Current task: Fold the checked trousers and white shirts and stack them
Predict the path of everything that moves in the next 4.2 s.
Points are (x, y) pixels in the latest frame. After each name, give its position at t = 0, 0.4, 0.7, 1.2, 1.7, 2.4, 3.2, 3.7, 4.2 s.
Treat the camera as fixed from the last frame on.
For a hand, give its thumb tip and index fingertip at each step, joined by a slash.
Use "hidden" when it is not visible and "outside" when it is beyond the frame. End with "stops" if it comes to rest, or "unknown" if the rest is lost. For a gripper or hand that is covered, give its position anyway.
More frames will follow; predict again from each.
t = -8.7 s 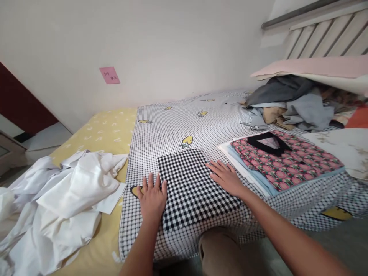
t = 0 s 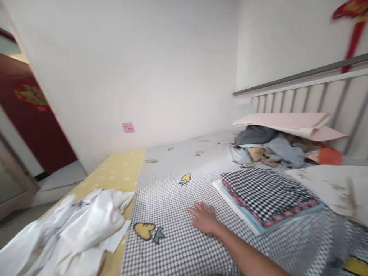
white long-sleeved shirt: (92, 226) (92, 226) (92, 226) (106, 227) (109, 229) (112, 227) (112, 229) (112, 231) (113, 233)
right hand: (194, 217)/(190, 203) (188, 219)/(190, 208) (188, 220)/(190, 208) (188, 221)/(190, 209) (188, 219)/(191, 209) (189, 220)/(190, 210) (190, 223)/(190, 209) unknown

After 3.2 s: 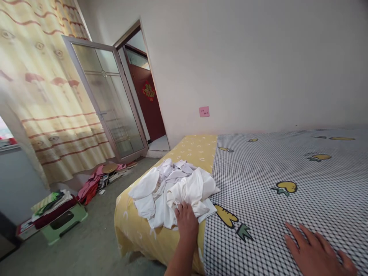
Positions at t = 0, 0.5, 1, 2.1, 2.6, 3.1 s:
white long-sleeved shirt: (194, 192) (194, 194) (195, 196) (202, 208) (209, 221) (212, 227)
left hand: (187, 212)/(189, 208) (189, 215)/(193, 216) (190, 218)/(194, 219) (214, 246)/(217, 242) (219, 273)/(228, 275) outside

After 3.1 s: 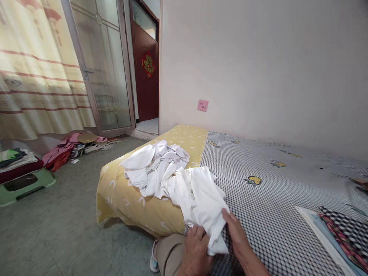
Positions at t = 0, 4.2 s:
white long-sleeved shirt: (198, 199) (228, 197)
left hand: (209, 245)/(211, 243) (206, 218)/(205, 210)
right hand: (222, 208)/(218, 206) (272, 215)/(268, 218)

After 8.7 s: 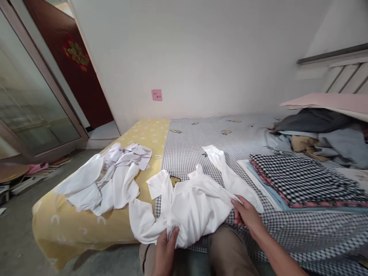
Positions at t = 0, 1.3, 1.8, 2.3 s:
white long-sleeved shirt: (194, 207) hidden (208, 182) (209, 188)

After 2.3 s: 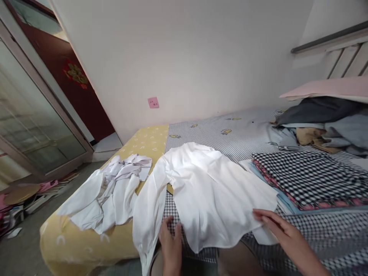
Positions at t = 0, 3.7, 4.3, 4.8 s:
white long-sleeved shirt: (210, 195) (198, 203) (194, 190) (188, 191)
left hand: (174, 222)/(170, 216) (166, 203)/(164, 193) (174, 206)/(174, 194) unknown
right hand: (258, 219)/(252, 214) (245, 194)/(254, 185) (220, 175)/(220, 164) (197, 167)/(197, 162)

